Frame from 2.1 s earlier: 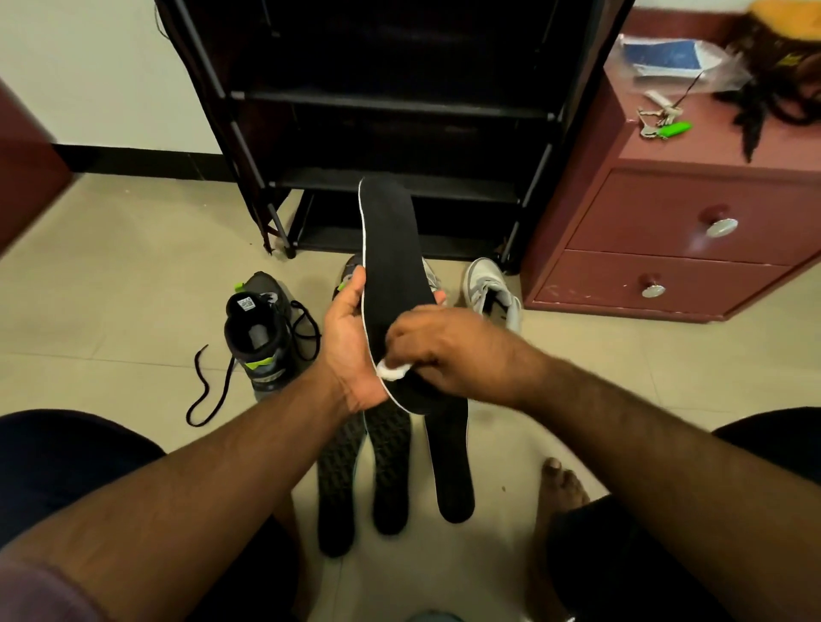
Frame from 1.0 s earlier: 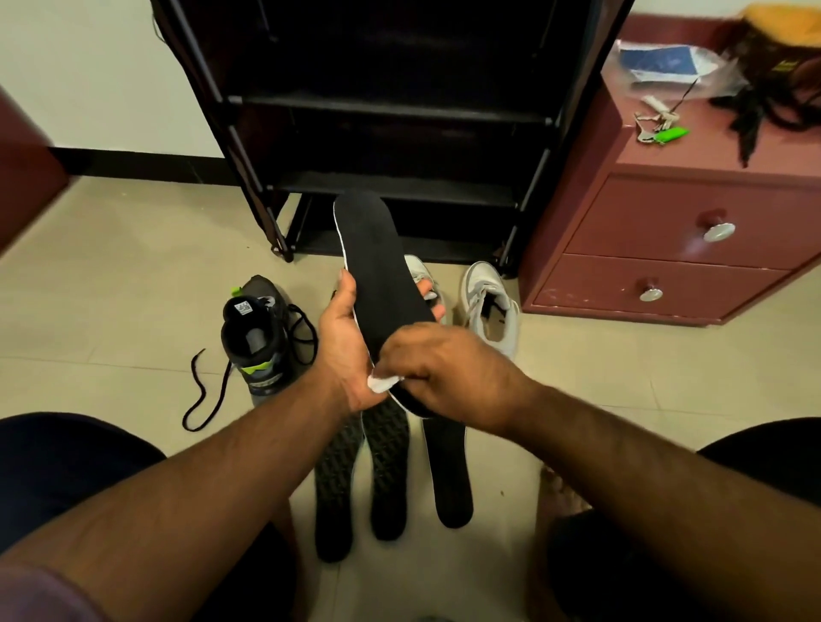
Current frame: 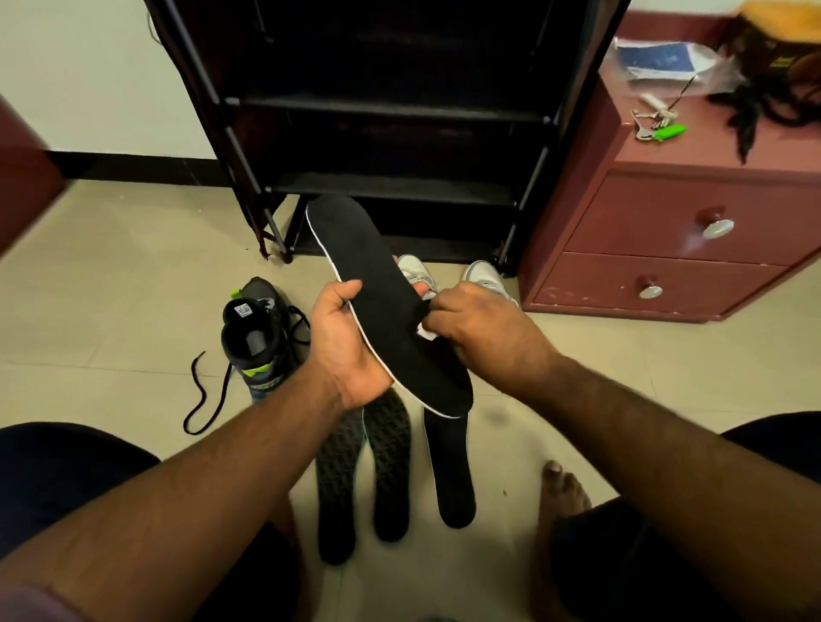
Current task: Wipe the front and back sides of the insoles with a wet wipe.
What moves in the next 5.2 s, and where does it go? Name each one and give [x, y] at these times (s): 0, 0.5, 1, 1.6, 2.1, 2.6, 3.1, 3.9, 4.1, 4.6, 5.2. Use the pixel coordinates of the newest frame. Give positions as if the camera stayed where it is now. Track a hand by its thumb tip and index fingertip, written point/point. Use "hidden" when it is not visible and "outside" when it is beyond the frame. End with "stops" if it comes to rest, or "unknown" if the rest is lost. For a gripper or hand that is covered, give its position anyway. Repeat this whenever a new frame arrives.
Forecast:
black and white insole: [387, 308] [375, 302] [375, 303] [376, 311] [379, 312] [386, 312] [396, 312] [384, 320] [405, 339] [382, 316] [387, 317]
white wet wipe: [426, 331] [422, 327] [424, 317] [389, 350] [399, 339] [421, 320] [432, 315] [389, 382] [385, 344] [380, 369] [406, 316]
left hand: [365, 282]/[413, 268] [364, 266]/[404, 268] [357, 262]/[402, 270] [362, 270]/[406, 279] [365, 270]/[408, 273] [344, 261]/[416, 273] [343, 256]/[440, 285] [329, 248]/[410, 270] [358, 258]/[444, 297] [323, 249]/[410, 274] [332, 248]/[427, 272]
right hand: [452, 336]/[434, 330] [411, 327]/[405, 322] [412, 320]/[413, 322] [385, 357]/[379, 353] [394, 341]/[388, 340] [411, 320]/[411, 319] [426, 315]/[422, 309] [396, 372]/[370, 373] [392, 335]/[372, 333] [401, 355]/[368, 359] [423, 312]/[400, 308]

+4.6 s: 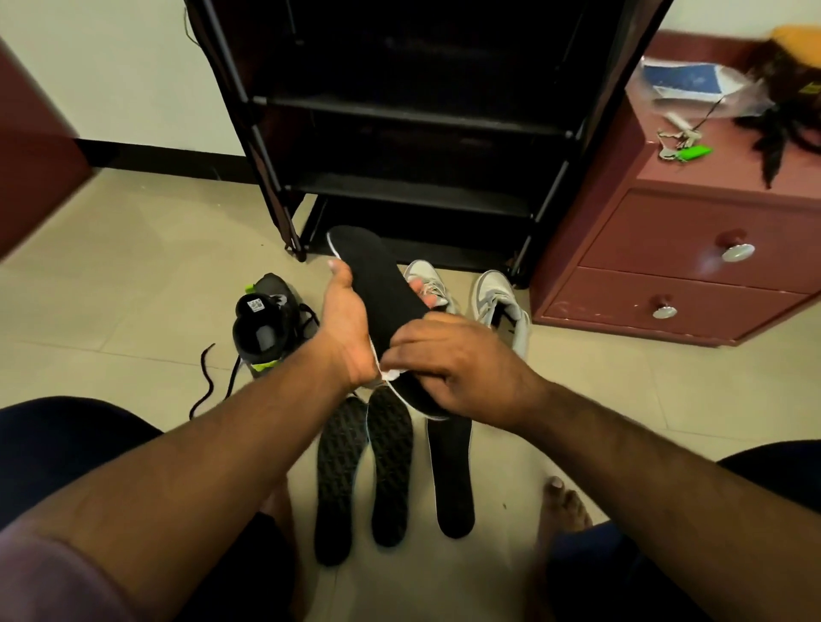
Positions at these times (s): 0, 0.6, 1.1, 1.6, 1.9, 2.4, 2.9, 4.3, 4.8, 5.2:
black and white insole: [395, 321] [401, 322] [342, 292] [407, 329] [389, 304] [393, 323] [391, 316] [386, 319] [400, 336] [420, 384]
white wet wipe: [391, 373] [420, 322] [399, 381] [417, 315] [383, 335] [391, 329] [402, 323] [396, 339] [391, 352] [404, 337]
left hand: [342, 251]/[426, 280] [351, 250]/[444, 280] [267, 242]/[362, 245] [368, 259]/[442, 286] [342, 244]/[422, 272] [346, 256]/[425, 282] [343, 248]/[427, 274] [330, 251]/[420, 273] [351, 266]/[430, 289] [381, 289]/[454, 319]
right hand: [413, 361]/[380, 363] [437, 319]/[414, 314] [393, 379]/[379, 363] [423, 322]/[408, 311] [374, 330]/[368, 312] [387, 333]/[372, 320] [415, 324]/[403, 320] [411, 353]/[392, 343] [407, 347]/[395, 344] [417, 342]/[399, 335]

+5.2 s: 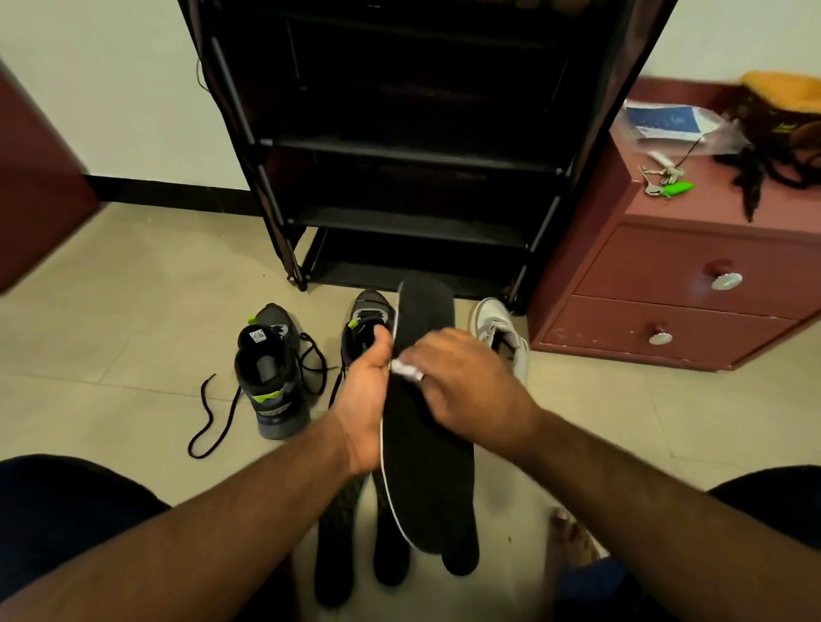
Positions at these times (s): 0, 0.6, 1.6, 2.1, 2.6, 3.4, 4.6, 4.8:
black and white insole: [422, 417] [418, 409] [418, 457] [417, 439] [418, 436] [412, 452] [422, 495] [431, 498]
white wet wipe: [407, 371] [398, 398] [401, 414] [414, 400] [429, 367] [412, 414] [401, 382] [424, 344]
left hand: [383, 323]/[455, 351] [379, 324]/[450, 348] [392, 343]/[459, 379] [391, 332]/[447, 356] [396, 332]/[454, 352] [398, 333]/[456, 361] [377, 325]/[436, 328] [392, 323]/[455, 337]
right hand: [419, 376]/[401, 368] [405, 400]/[390, 395] [416, 413]/[398, 412] [429, 406]/[412, 396] [447, 378]/[431, 366] [427, 411]/[407, 406] [397, 383]/[386, 373] [418, 347]/[411, 334]

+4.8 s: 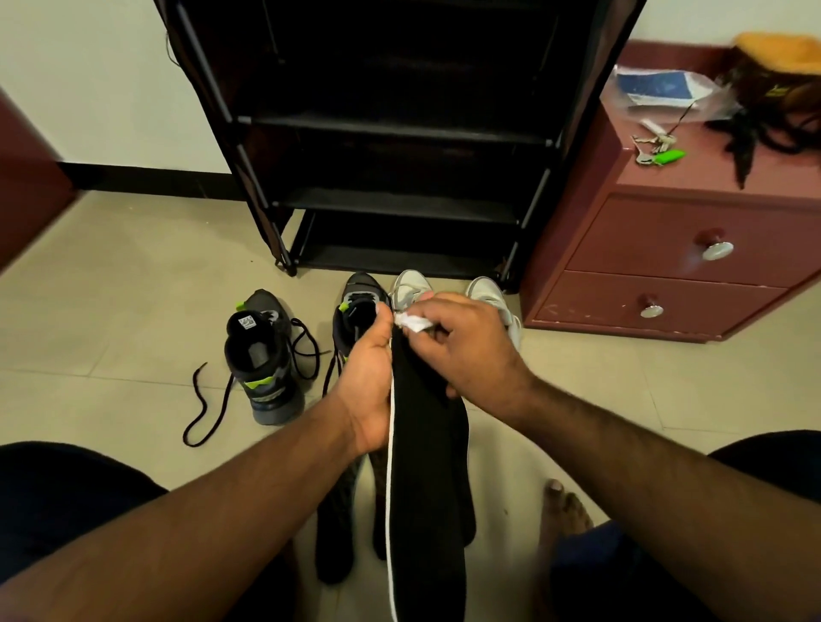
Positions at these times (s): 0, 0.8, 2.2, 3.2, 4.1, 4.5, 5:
black and white insole: [425, 475] [440, 463] [390, 373] [399, 337] [429, 322] [436, 321] [435, 312]
white wet wipe: [413, 322] [416, 331] [418, 319] [428, 311] [451, 297] [461, 294] [456, 286]
left hand: [380, 302]/[445, 314] [372, 293]/[425, 304] [432, 324]/[428, 311] [415, 320]/[413, 320] [415, 318]/[414, 312] [417, 315]/[411, 308] [410, 311]/[403, 314]
right hand: [407, 325]/[399, 313] [422, 335]/[414, 324] [433, 308]/[405, 300] [431, 309]/[427, 306] [456, 305]/[449, 300] [462, 300]/[454, 299] [466, 289]/[455, 284]

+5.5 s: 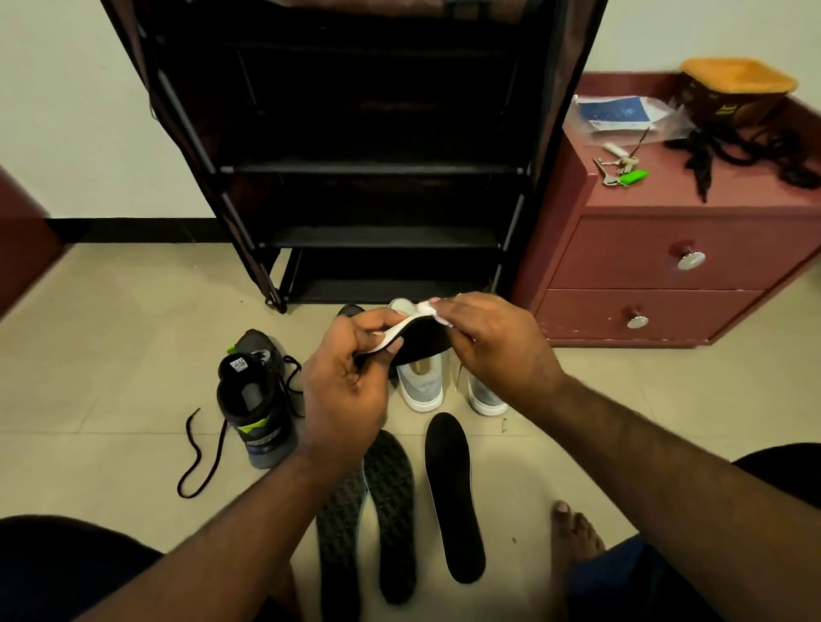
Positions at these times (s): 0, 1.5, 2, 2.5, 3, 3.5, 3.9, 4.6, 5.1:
black and white insole: [414, 341] [405, 372] [411, 364] [423, 378] [418, 391] [419, 392] [420, 369] [425, 386] [430, 363]
white wet wipe: [431, 312] [414, 346] [451, 322] [421, 349] [421, 342] [406, 360] [418, 341] [411, 367] [470, 306]
left hand: [391, 341]/[384, 339] [400, 366]/[402, 371] [397, 369]/[409, 367] [416, 373]/[422, 385] [409, 366]/[428, 360] [411, 367]/[419, 366] [413, 356]/[411, 352] [415, 380]/[401, 389] [410, 375]/[416, 367]
right hand: [447, 326]/[430, 305] [430, 359]/[416, 350] [460, 339]/[445, 322] [446, 363]/[422, 348] [435, 361]/[423, 340] [411, 369]/[396, 352] [427, 353]/[410, 334] [430, 382]/[414, 372] [486, 335]/[468, 306]

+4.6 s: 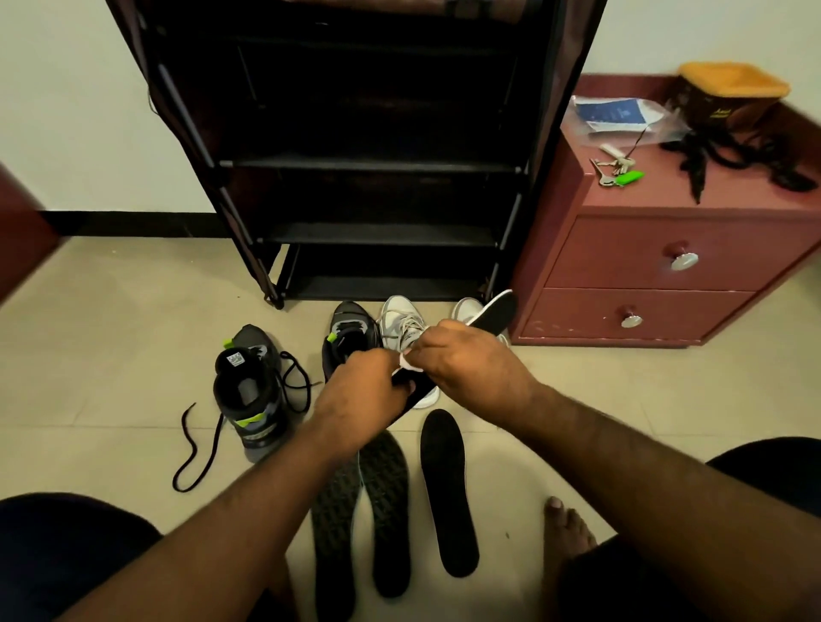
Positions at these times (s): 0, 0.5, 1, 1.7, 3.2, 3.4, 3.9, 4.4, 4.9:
black and white insole: [422, 380] [428, 357] [424, 354] [428, 358] [429, 436] [425, 451] [416, 465] [418, 471] [426, 482]
white wet wipe: [409, 360] [468, 301] [435, 322] [432, 326] [432, 322] [439, 302] [391, 342] [408, 325] [378, 348]
left hand: [413, 373]/[399, 382] [408, 368]/[414, 361] [400, 370]/[408, 369] [418, 370]/[430, 348] [389, 303]/[410, 278] [393, 302]/[435, 300] [355, 302]/[422, 297] [363, 313]/[434, 327] [367, 319]/[416, 315]
right hand: [428, 375]/[412, 365] [483, 330]/[466, 301] [457, 346]/[436, 330] [451, 340]/[429, 325] [430, 310]/[427, 298] [441, 302]/[436, 287] [407, 355]/[386, 338] [427, 350]/[409, 320] [414, 377]/[379, 342]

